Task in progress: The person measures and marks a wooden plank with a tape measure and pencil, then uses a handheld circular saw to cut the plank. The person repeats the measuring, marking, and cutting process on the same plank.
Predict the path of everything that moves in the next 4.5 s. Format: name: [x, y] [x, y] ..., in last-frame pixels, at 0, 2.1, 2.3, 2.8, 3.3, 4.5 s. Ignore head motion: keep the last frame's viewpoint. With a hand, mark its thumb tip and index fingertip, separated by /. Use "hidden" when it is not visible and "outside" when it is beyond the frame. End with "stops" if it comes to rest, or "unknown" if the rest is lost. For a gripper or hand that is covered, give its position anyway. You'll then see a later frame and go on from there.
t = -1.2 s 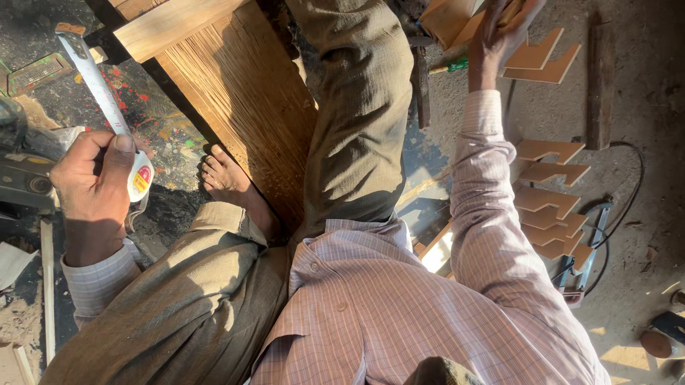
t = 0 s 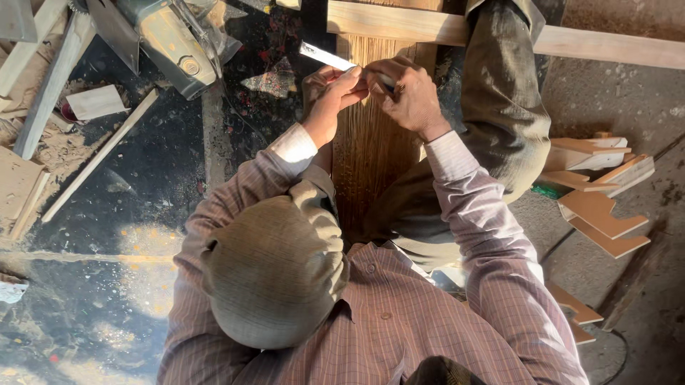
blue and white tape measure: [345, 77] hidden [345, 20] [372, 20] [339, 11] [408, 20]
reddish pencil: hidden hidden hidden hidden [453, 186] [552, 69]
small clear cup: hidden hidden hidden [447, 160] [461, 218] hidden
left hand: [354, 69]/[355, 73] [368, 70]/[373, 44] [373, 69]/[379, 27] [362, 79]/[370, 24] [346, 56]/[369, 21] [376, 64]/[390, 24]
right hand: [370, 78]/[369, 69] [476, 163]/[473, 149] [453, 167]/[461, 144] [437, 161]/[465, 149] [450, 213]/[476, 219] [536, 35]/[526, 34]

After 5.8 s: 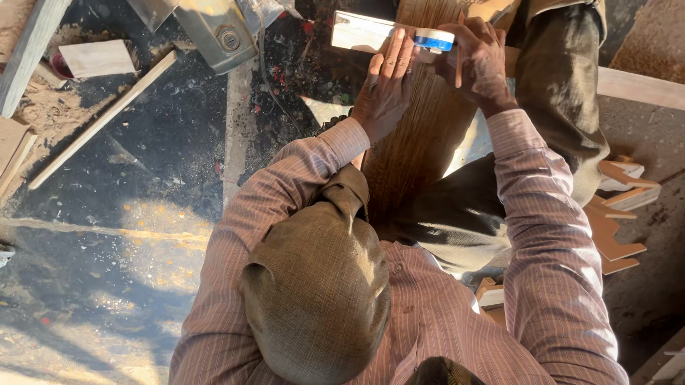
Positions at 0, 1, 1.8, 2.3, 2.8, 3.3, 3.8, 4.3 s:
reddish pencil: [460, 53] hidden [421, 24] [414, 28] stops
left hand: [404, 81]/[406, 49] [401, 86]/[403, 55] [401, 92]/[405, 61] [400, 95]/[406, 64] stops
right hand: [428, 64]/[439, 29] [459, 29]/[460, 3] [401, 42]/[397, 30] stops

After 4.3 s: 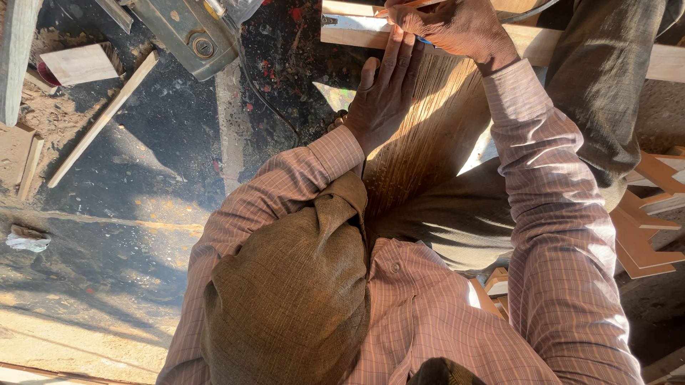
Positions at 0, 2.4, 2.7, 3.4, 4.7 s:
blue and white tape measure: [426, 38] [429, 102] stops
reddish pencil: [421, 4] [549, 142] [498, 68] [451, 59] [461, 43]
metal try square: hidden hidden outside [384, 6] [384, 8]
right hand: [406, 23]/[401, 8] [527, 117]/[540, 106] [449, 70]/[477, 37] [428, 83]/[434, 38] [437, 76]/[438, 40]

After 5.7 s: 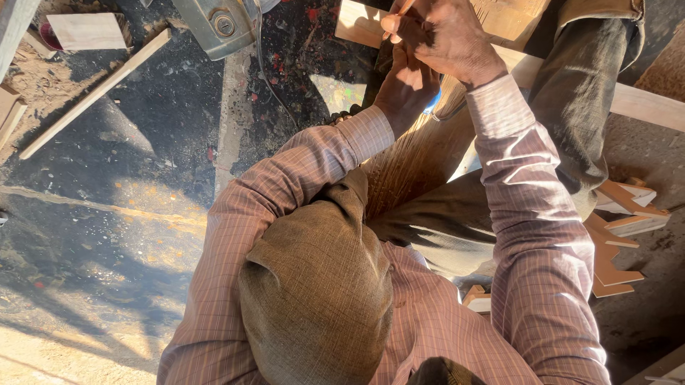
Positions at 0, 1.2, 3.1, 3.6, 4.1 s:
reddish pencil: [405, 9] hidden hidden [515, 121] [462, 100]
metal try square: [381, 62] [397, 38] [287, 78] stops
long pale wooden plank: [519, 67] [519, 67] [563, 50] [544, 37] [544, 37]
right hand: [402, 38]/[399, 21] [475, 3]/outside [476, 32]/outside [506, 115]/[515, 105] [460, 102]/[489, 81]

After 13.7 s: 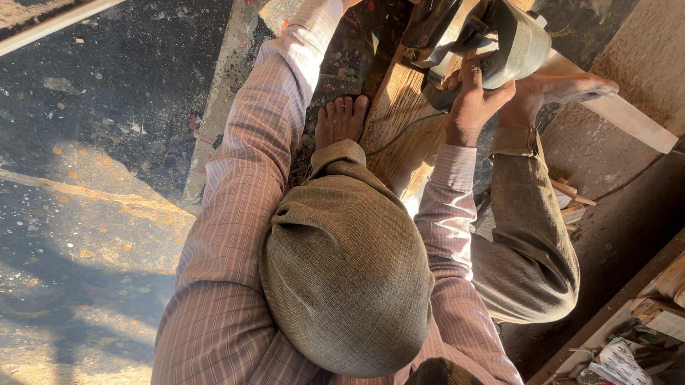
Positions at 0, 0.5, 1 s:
handheld circular saw: [479, 41] [486, 31] [496, 14]
right hand: [469, 54]/[482, 56] [477, 37]/[485, 42] [489, 23]/[509, 17]

